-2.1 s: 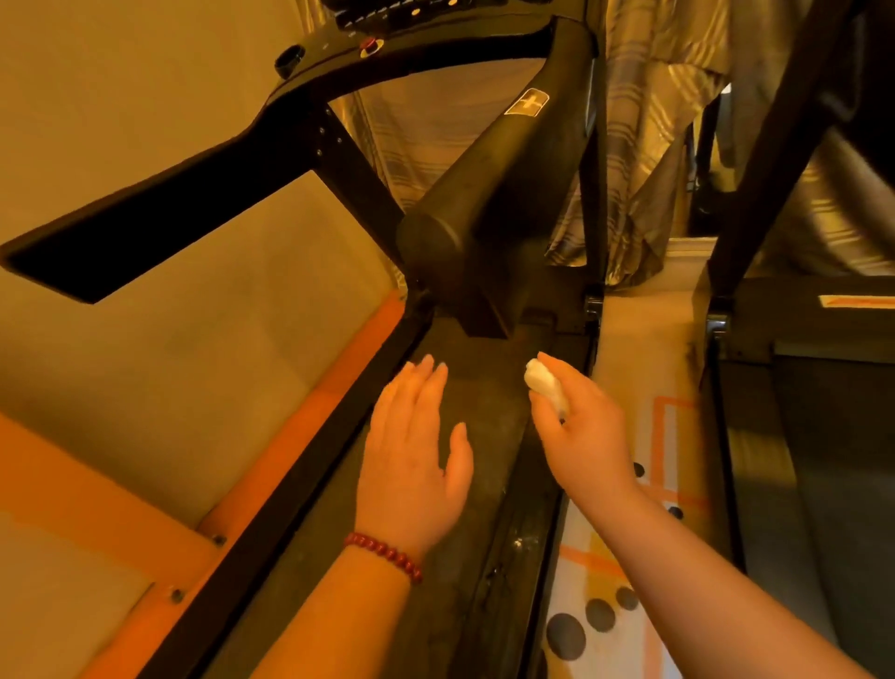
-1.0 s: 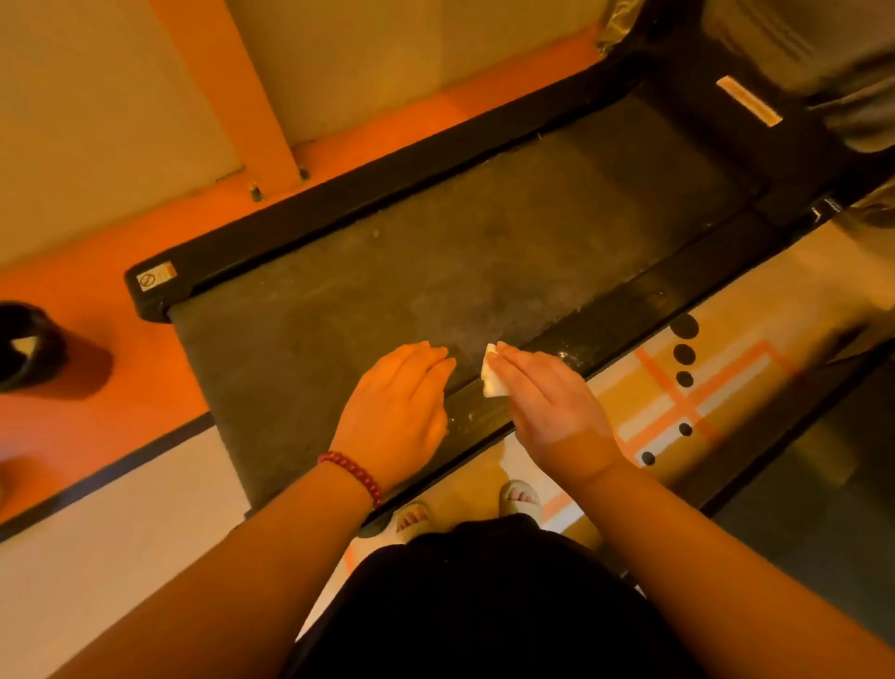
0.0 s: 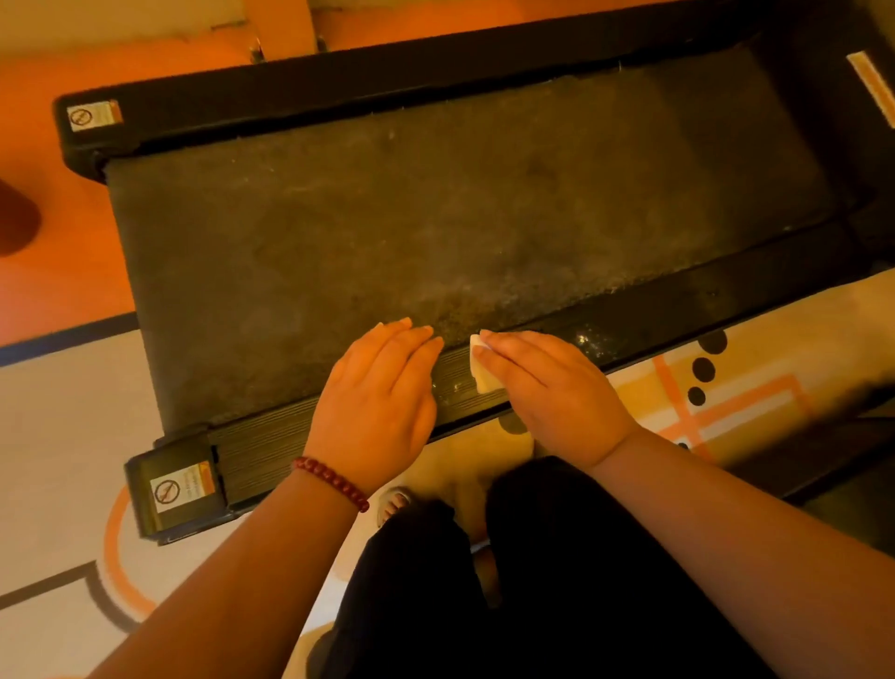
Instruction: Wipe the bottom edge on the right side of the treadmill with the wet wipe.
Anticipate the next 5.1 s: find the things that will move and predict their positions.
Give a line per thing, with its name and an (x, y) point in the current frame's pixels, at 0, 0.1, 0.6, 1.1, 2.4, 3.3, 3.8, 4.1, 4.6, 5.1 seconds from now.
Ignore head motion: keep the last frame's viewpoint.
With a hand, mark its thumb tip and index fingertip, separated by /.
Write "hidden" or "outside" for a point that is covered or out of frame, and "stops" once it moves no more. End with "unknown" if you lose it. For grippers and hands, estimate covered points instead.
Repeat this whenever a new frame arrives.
folded white wet wipe: (484, 367) (478, 361) (504, 350) (576, 345) (761, 332) (843, 287) (871, 256) (887, 254) outside outside
left hand: (426, 375)/(429, 338) (432, 370)/(434, 337) (476, 351)/(479, 329) (554, 352)/(555, 332) (748, 338)/(752, 319) (835, 292)/(842, 276) (872, 264)/(876, 247) outside outside outside
right hand: (509, 377)/(478, 341) (502, 369)/(473, 338) (516, 346)/(497, 335) (590, 345)/(567, 333) (778, 339)/(756, 315) (860, 294)/(843, 271) (887, 261)/(871, 240) outside/(887, 237) outside outside

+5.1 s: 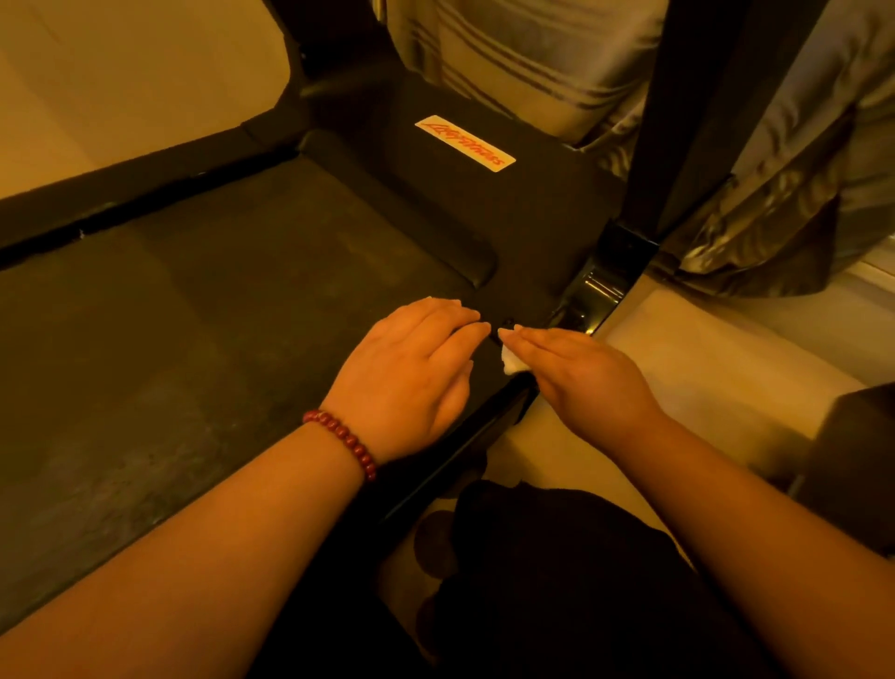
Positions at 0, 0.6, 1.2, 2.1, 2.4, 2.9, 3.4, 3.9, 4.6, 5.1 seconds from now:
folded white wet wipe: (513, 357) (531, 333) (534, 331) (550, 312) (536, 323) (505, 340) (510, 300) (474, 313) (480, 324) (499, 334)
left hand: (463, 361)/(474, 325) (504, 348)/(505, 328) (511, 328)/(507, 286) (506, 371)/(471, 312) (513, 372)/(459, 306) (510, 379)/(457, 308) (508, 380)/(454, 306) (507, 379)/(453, 305) (505, 381)/(451, 308) (493, 401)/(433, 324)
right hand: (540, 375)/(504, 334) (545, 341)/(528, 299) (543, 360)/(533, 334) (570, 326)/(540, 287) (566, 336)/(524, 310) (528, 351)/(489, 327) (533, 313)/(495, 292) (496, 321)/(462, 312) (502, 328)/(468, 315) (518, 344)/(488, 330)

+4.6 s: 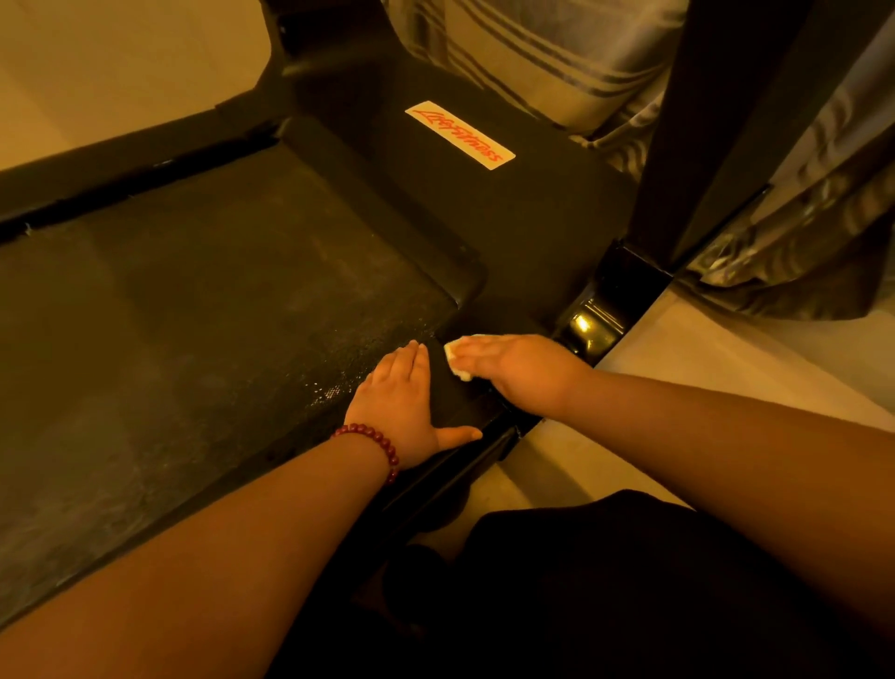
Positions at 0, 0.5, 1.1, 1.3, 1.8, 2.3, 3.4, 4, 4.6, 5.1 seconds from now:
folded white wet wipe: (457, 357) (478, 370) (452, 422) (472, 404) (473, 403) (457, 406) (426, 375) (414, 373) (438, 379) (387, 391)
left hand: (480, 431)/(425, 336) (464, 456)/(400, 355) (449, 464)/(389, 366) (447, 465)/(389, 365) (434, 475)/(380, 370) (433, 479)/(381, 369) (431, 477)/(381, 365) (432, 478)/(380, 366) (406, 500)/(341, 397) (405, 498)/(338, 397)
right hand: (482, 364)/(444, 345) (500, 385)/(467, 363) (474, 450)/(444, 412) (488, 451)/(461, 408) (487, 439)/(458, 383) (472, 438)/(439, 385) (425, 399)/(413, 354) (416, 397)/(404, 355) (434, 408)/(424, 361) (391, 414)/(376, 371)

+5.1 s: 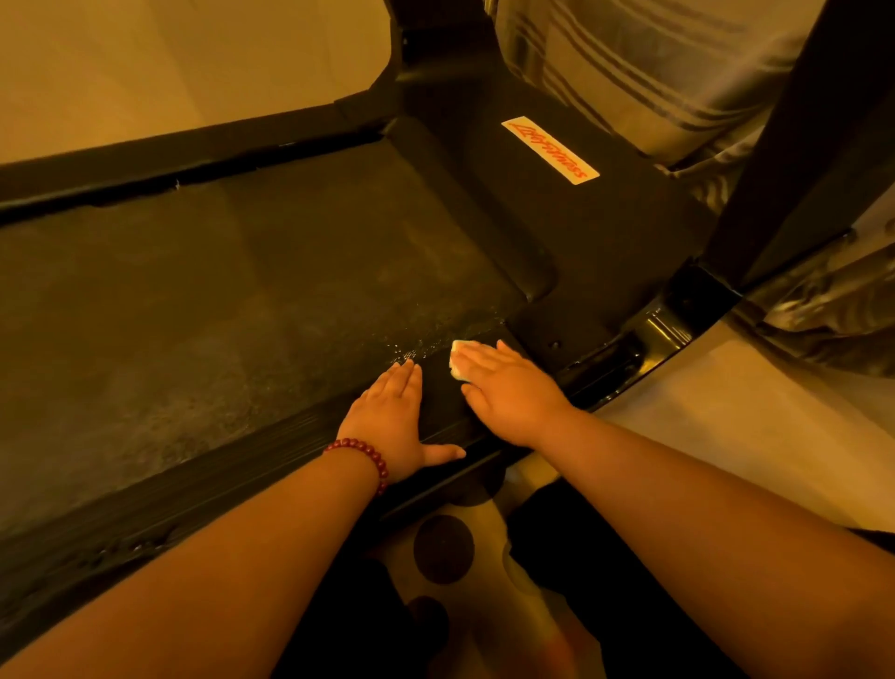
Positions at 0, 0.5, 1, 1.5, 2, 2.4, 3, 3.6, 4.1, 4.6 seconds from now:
folded white wet wipe: (461, 358) (452, 363) (482, 357) (488, 371) (499, 392) (524, 385) (491, 405) (461, 423) (494, 397) (456, 401)
left hand: (467, 448)/(420, 356) (461, 450)/(418, 357) (458, 454)/(412, 360) (457, 454)/(413, 359) (458, 457)/(412, 362) (456, 458)/(412, 363) (456, 458)/(411, 363) (426, 472)/(381, 374) stops
right hand: (463, 378)/(453, 341) (454, 385)/(440, 349) (475, 375)/(474, 340) (498, 398)/(477, 358) (514, 415)/(484, 373) (530, 410)/(513, 372) (505, 425)/(479, 384) (472, 448)/(443, 406) (504, 415)/(480, 376) (467, 423)/(440, 384)

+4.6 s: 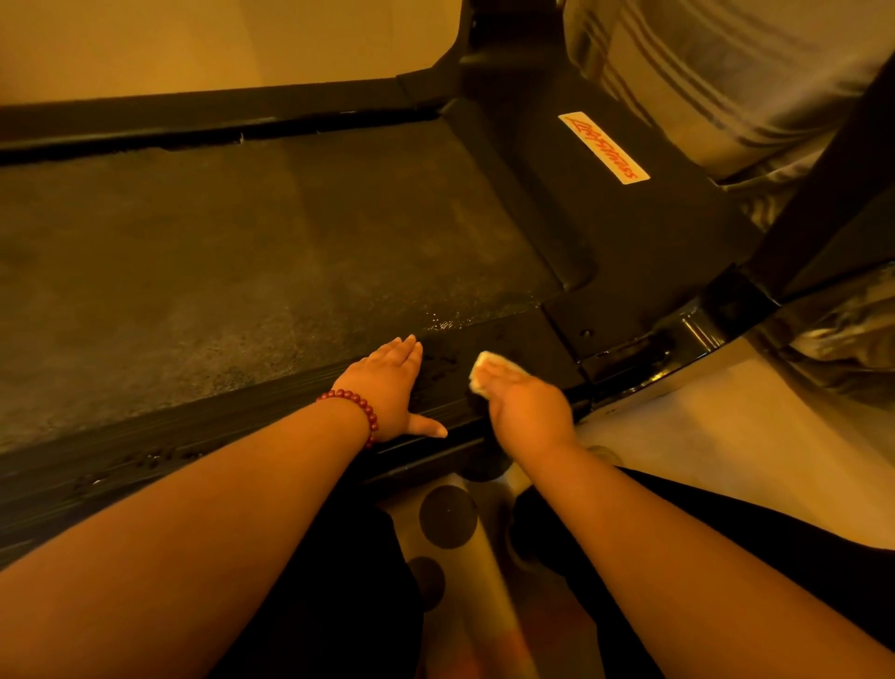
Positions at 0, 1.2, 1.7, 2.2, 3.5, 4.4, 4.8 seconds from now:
folded white wet wipe: (488, 371) (486, 357) (510, 330) (467, 343) (471, 334) (433, 355) (430, 370)
left hand: (448, 431)/(422, 337) (448, 430)/(423, 337) (449, 430)/(424, 336) (447, 430)/(423, 336) (434, 437)/(396, 345) (416, 443)/(378, 351) (416, 443)/(379, 351)
right hand: (497, 392)/(474, 354) (502, 368)/(473, 336) (517, 342)/(499, 317) (483, 354)/(458, 324) (479, 346)/(460, 324) (447, 366)/(420, 342) (444, 381)/(416, 356)

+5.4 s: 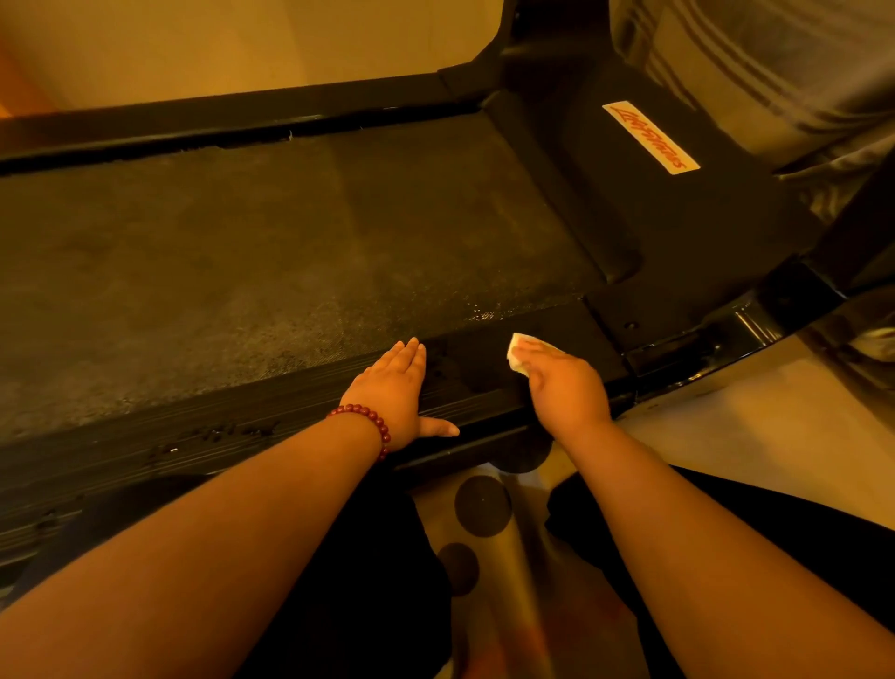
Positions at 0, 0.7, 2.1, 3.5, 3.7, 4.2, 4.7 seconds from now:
folded white wet wipe: (523, 351) (509, 378) (466, 399) (468, 370) (430, 389) (452, 361) (461, 341)
left hand: (460, 427)/(425, 337) (459, 428)/(423, 339) (419, 433)/(376, 358) (413, 437)/(366, 354) stops
right hand: (534, 365)/(519, 338) (524, 390)/(501, 365) (477, 417)/(451, 388) (469, 386)/(458, 366) (425, 405)/(415, 383) (458, 370)/(446, 357) (465, 355)/(458, 340)

